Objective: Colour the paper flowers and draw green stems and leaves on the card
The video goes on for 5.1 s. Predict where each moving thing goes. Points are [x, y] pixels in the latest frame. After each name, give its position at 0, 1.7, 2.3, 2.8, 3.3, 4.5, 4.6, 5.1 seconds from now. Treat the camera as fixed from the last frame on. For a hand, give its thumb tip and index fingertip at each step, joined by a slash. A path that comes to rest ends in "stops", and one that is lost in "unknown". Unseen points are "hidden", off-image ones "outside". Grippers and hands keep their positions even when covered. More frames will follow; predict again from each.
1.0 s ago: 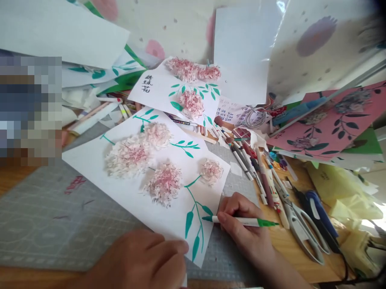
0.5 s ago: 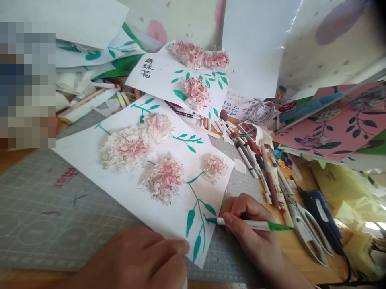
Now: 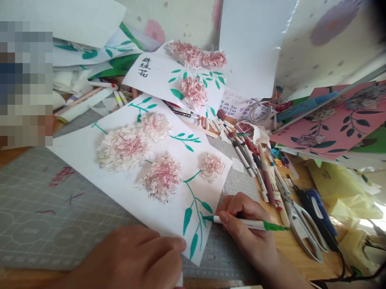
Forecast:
white marker with green tips: [246, 223] [246, 223] [246, 225] [248, 227] [248, 232] [246, 228] [244, 226] hidden
white marker cap: [180, 279] hidden hidden [179, 279] [179, 279] [178, 275] [177, 274] outside
right hand: [221, 212]/[234, 226] [223, 211]/[236, 229] [221, 212]/[234, 231] [223, 214]/[237, 232] [224, 219]/[237, 238] [221, 215]/[233, 231] [219, 213]/[231, 229] unknown

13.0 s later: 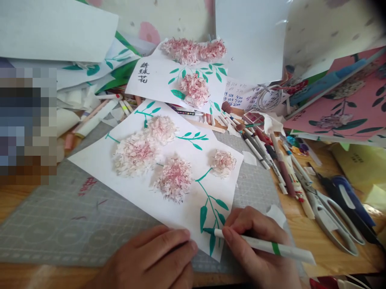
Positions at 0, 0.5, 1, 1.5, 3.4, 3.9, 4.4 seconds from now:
white marker with green tips: [258, 244] [260, 233] [259, 233] [261, 254] [253, 237] [255, 253] [261, 247]
white marker cap: [297, 254] [296, 246] [296, 249] [302, 268] [287, 253] [295, 266] [300, 257]
left hand: [194, 273]/[193, 269] [186, 266]/[193, 270] [181, 261]/[192, 274] [186, 276]/[188, 279] [188, 269]/[191, 273] [189, 267]/[192, 270] [191, 273]/[193, 275]
right hand: [225, 226]/[236, 243] [227, 215]/[234, 228] [227, 214]/[233, 228] [225, 232]/[237, 252] [220, 220]/[226, 230] [222, 235]/[233, 256] [225, 229]/[237, 248]

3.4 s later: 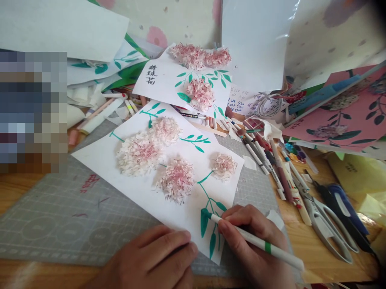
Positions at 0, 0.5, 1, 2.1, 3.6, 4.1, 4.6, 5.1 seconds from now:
white marker with green tips: [253, 240] [256, 256] [261, 250] [256, 247] [259, 228] [262, 231] [260, 236] [275, 228]
white marker cap: [287, 257] [295, 269] [300, 261] [295, 257] [286, 229] [289, 233] [289, 239] [319, 240]
left hand: [189, 270]/[191, 276] [190, 268]/[191, 272] [192, 275]/[192, 278] [185, 280]/[197, 280] outside/[185, 248] outside/[185, 251] outside/[186, 248] outside/[184, 248]
right hand: [221, 222]/[227, 233] [224, 237]/[234, 258] [226, 231]/[238, 251] [225, 229]/[237, 246] [235, 217]/[243, 230] [235, 219]/[244, 234] [235, 225]/[245, 241] [252, 209]/[255, 225]

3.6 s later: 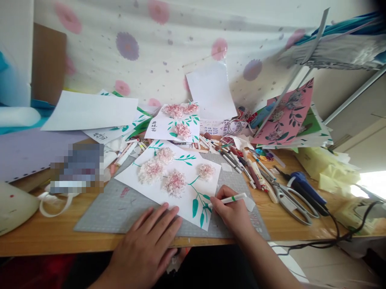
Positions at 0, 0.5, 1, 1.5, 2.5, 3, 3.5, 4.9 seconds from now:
white marker with green tips: [227, 201] [228, 202] [226, 204] [235, 198] [214, 178] [215, 179] [222, 175] [226, 170]
white marker cap: [240, 197] [241, 198] [241, 201] [255, 197] [229, 176] [229, 177] [237, 174] [237, 165]
right hand: [212, 197]/[219, 205] [212, 198]/[219, 207] [211, 201]/[219, 210] [220, 190]/[225, 201] [200, 178]/[209, 181] [201, 173]/[207, 182] [207, 172]/[215, 176] [210, 169]/[215, 176]

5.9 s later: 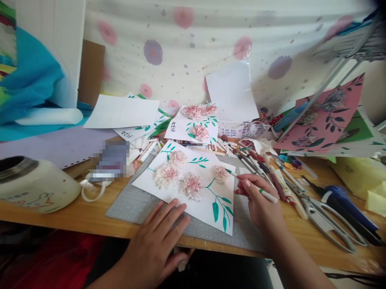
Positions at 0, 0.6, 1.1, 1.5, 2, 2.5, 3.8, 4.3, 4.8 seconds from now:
white marker with green tips: [258, 189] [232, 211] [216, 219] [216, 219] [212, 221] [207, 221] [211, 220] [208, 217] [204, 227]
white marker cap: [270, 197] [252, 218] [230, 230] [230, 229] [226, 231] [220, 232] [224, 232] [219, 229] [217, 240]
left hand: [183, 243]/[192, 220] [191, 241]/[195, 222] [190, 242]/[195, 224] [190, 239]/[195, 223] [188, 243]/[194, 224] [189, 243]/[193, 225] [181, 213]/[192, 197] stops
right hand: [242, 180]/[241, 178] [223, 201]/[232, 213] [208, 210]/[211, 217] [209, 210]/[210, 219] [206, 213]/[207, 220] [200, 216]/[201, 221] [205, 213]/[206, 221] [202, 210]/[203, 217] [198, 219]/[200, 230]

